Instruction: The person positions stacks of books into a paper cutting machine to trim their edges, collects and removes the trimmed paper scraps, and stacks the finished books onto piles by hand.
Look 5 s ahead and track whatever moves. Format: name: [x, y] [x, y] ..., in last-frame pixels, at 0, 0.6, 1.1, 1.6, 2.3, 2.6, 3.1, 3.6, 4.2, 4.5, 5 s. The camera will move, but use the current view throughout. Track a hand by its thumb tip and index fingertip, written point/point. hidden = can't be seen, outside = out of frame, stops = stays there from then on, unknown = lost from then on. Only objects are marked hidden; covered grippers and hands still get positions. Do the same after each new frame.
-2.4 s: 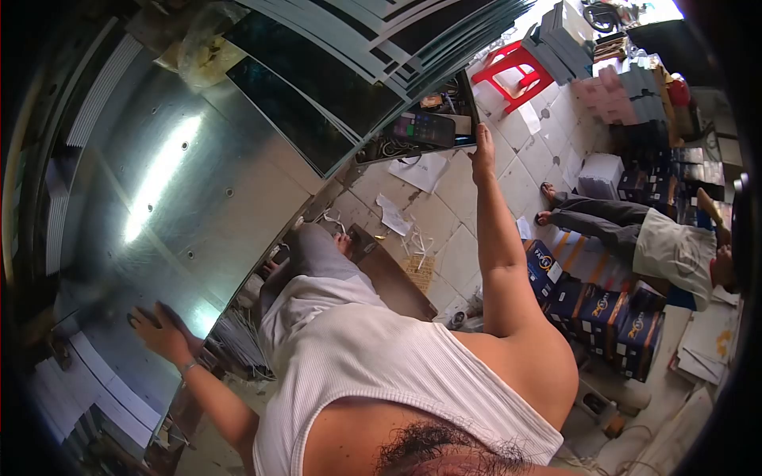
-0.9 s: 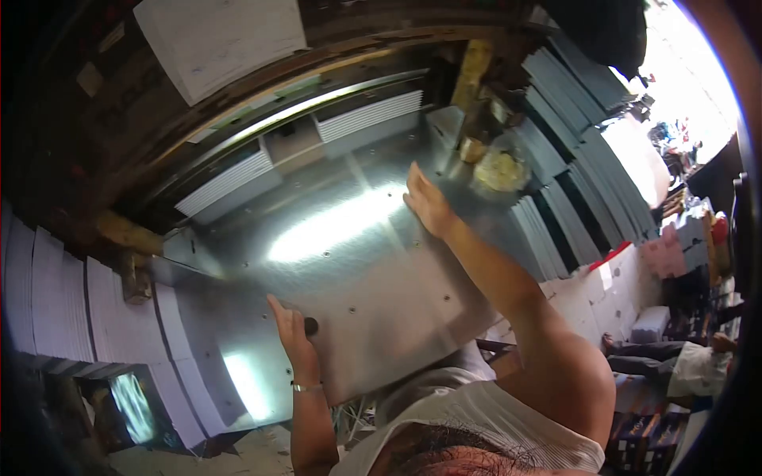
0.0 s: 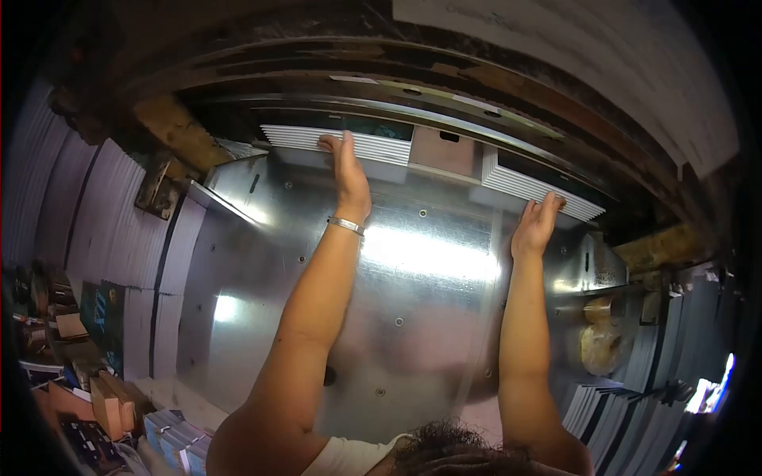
left hand: [339, 136]/[327, 139] [345, 134]/[326, 135] [347, 135]/[329, 126] [346, 139]/[330, 133] [351, 136]/[325, 138] [358, 311]/[324, 259] [266, 444]/[253, 413] [257, 423]/[253, 403] stops

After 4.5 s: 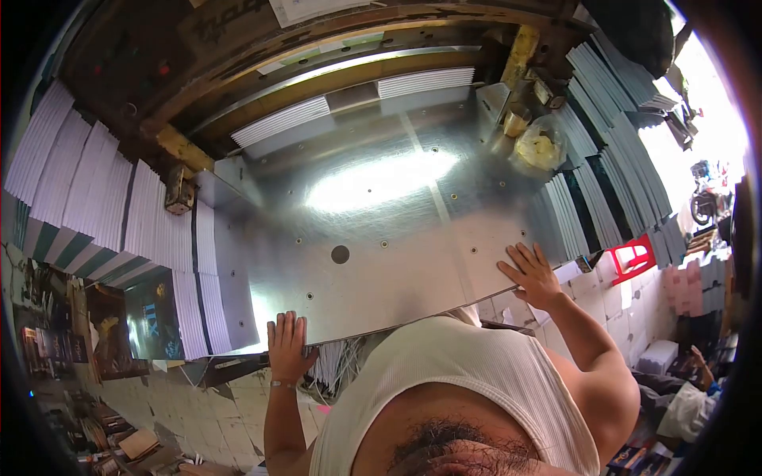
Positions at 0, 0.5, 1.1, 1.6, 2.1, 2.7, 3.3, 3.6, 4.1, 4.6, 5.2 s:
stack of teal biology books: [281, 121] [281, 121] [281, 121] [281, 121] [281, 121] [281, 121] [281, 121] [281, 121] [281, 121] [281, 122] [299, 120]
bunch of white paper strips: hidden [277, 150] [277, 150] [277, 150] [289, 147] [349, 224] [324, 369] [344, 363] [329, 355] stops
bunch of white paper strips: hidden [429, 107] [429, 107] [429, 107] [409, 104] [395, 137] [304, 384] [330, 371] hidden hidden hidden
left hand: [312, 350]/[300, 318] [311, 350]/[301, 319] [315, 352]/[299, 318] [287, 231]/[274, 211] [292, 151]/[277, 132] [358, 236]/[352, 206] [298, 370]/[308, 359] [306, 391]/[312, 380] [241, 342]/[227, 347] [254, 138]/[230, 147] [275, 152]/[261, 158]
right hand: [517, 295]/[500, 263] [517, 294]/[501, 262] [515, 296]/[502, 262] [461, 177]/[462, 136] [414, 112]/[411, 92] [397, 141]/[401, 131] [332, 382]/[307, 379] [324, 374]/[290, 367] [385, 262]/[372, 226] [329, 133]/[340, 108] [330, 119]/[341, 102]

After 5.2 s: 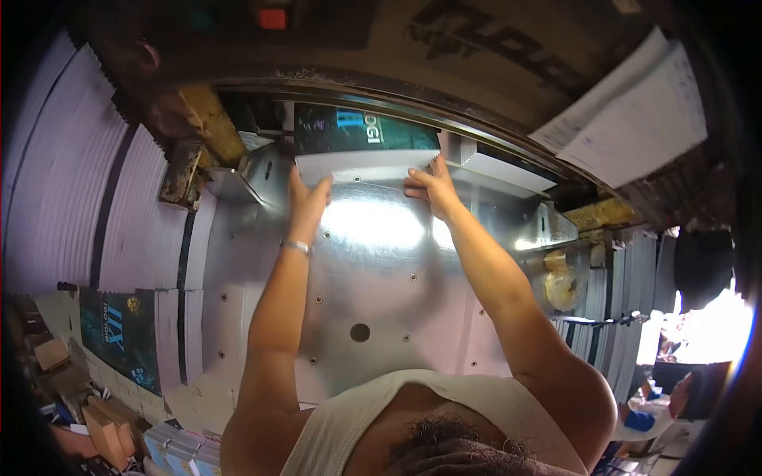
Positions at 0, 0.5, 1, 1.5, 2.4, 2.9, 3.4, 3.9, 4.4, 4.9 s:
stack of teal biology books: [367, 140] [412, 279] [442, 339] [479, 338] [468, 348] [467, 325] [473, 353] [464, 387] [472, 406] [478, 400]
left hand: [329, 177]/[302, 165] [321, 316]/[305, 284] [406, 413]/[399, 379] [451, 427]/[445, 385] [440, 421]/[438, 386] [403, 379]/[389, 353] [413, 343]/[413, 328] [379, 416]/[368, 394] [438, 438]/[420, 415] [424, 431]/[386, 399]
right hand: [410, 172]/[425, 151] [463, 334]/[457, 310] [490, 361]/[516, 338] [450, 391]/[475, 367] [511, 388]/[528, 361] [513, 354]/[531, 324] [499, 388]/[525, 365] [511, 367]/[511, 339] [502, 372]/[501, 346] [529, 375]/[522, 346]

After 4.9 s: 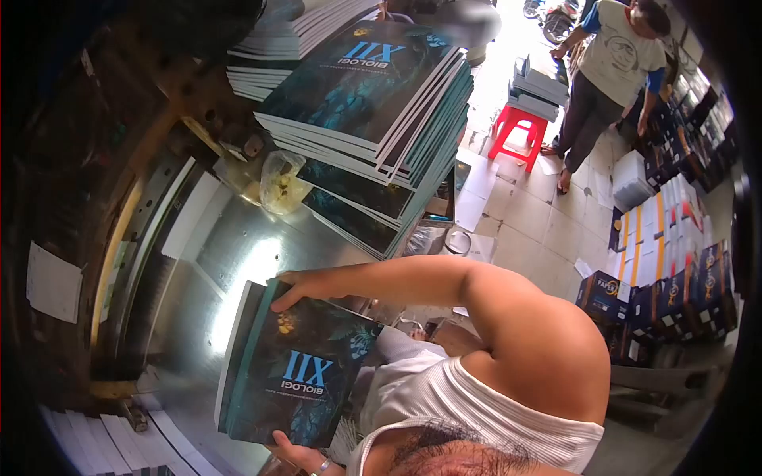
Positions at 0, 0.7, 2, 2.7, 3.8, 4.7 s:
stack of teal biology books: [298, 367] [263, 339] [267, 340] [268, 345] [276, 351] [274, 349]
left hand: [274, 430]/[256, 424] [257, 409]/[244, 394] [249, 418]/[253, 392] [253, 418]/[242, 398] [256, 423]/[238, 399] [280, 406]/[268, 402]
right hand: [278, 308]/[275, 289] [294, 309]/[268, 261] [321, 309]/[303, 276] [327, 308]/[314, 286] [321, 333]/[298, 276] [344, 314]/[301, 274]

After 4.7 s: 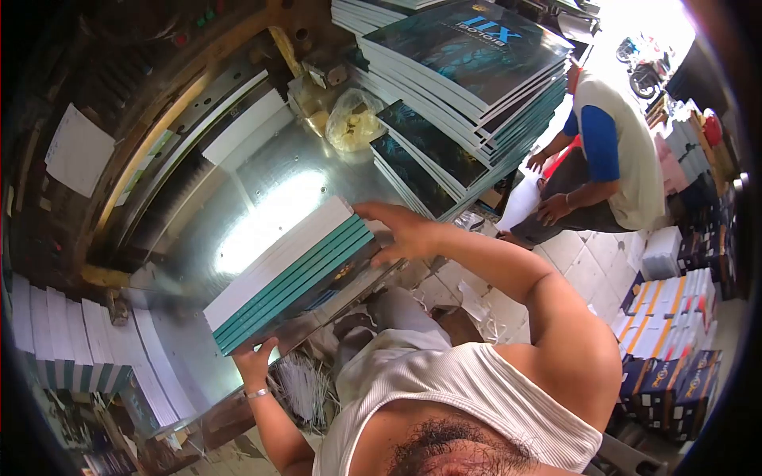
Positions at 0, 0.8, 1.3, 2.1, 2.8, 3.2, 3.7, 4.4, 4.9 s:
stack of teal biology books: [293, 277] [232, 344] [237, 345] [215, 374] [122, 421] [120, 414] [127, 408] stops
left hand: [275, 338]/[262, 330] [204, 373]/[196, 357] [187, 388]/[189, 388] [221, 417]/[231, 409] [112, 448]/[118, 439] [113, 440]/[118, 434] [121, 434]/[132, 433] [138, 372]/[130, 365] [224, 205]/[211, 189]
right hand: [378, 263]/[350, 209] [261, 318]/[279, 293] [256, 321]/[265, 316] [232, 336]/[239, 329] [129, 396]/[137, 392] [123, 395]/[133, 393] [131, 392]/[143, 388] [225, 254]/[241, 247] [251, 136]/[278, 106]

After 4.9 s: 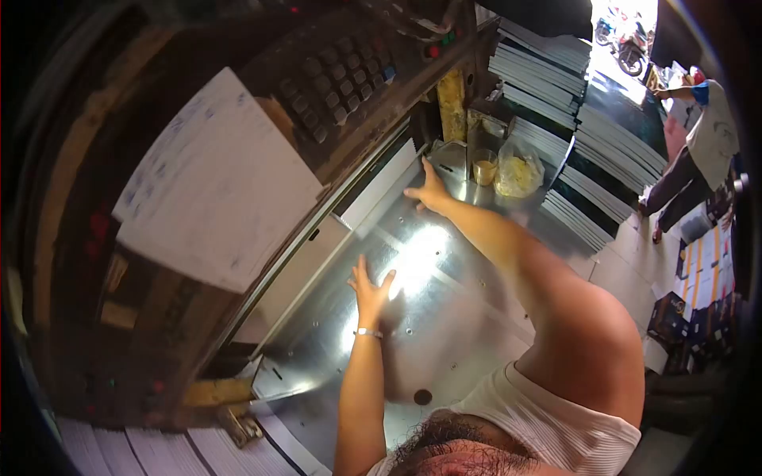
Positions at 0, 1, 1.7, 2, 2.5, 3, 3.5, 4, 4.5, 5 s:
stack of teal biology books: [379, 184] [403, 269] [425, 349] [432, 364] [441, 386] [445, 386] [444, 405] [456, 328] [440, 406] [439, 457]
left hand: [394, 274]/[361, 258] [360, 336]/[355, 325] [416, 427]/[414, 402] [477, 424]/[457, 401] [508, 413]/[475, 395] [503, 414]/[472, 400] [505, 410]/[470, 396] [468, 448]/[442, 437] outside outside
right hand: [405, 192]/[424, 158] [453, 311]/[468, 289] [500, 321]/[483, 324] [504, 313]/[496, 289] [472, 399]/[442, 374] [481, 394]/[447, 377] [471, 384]/[434, 375] [469, 293]/[457, 279] [428, 386]/[418, 368] [406, 430]/[382, 403]

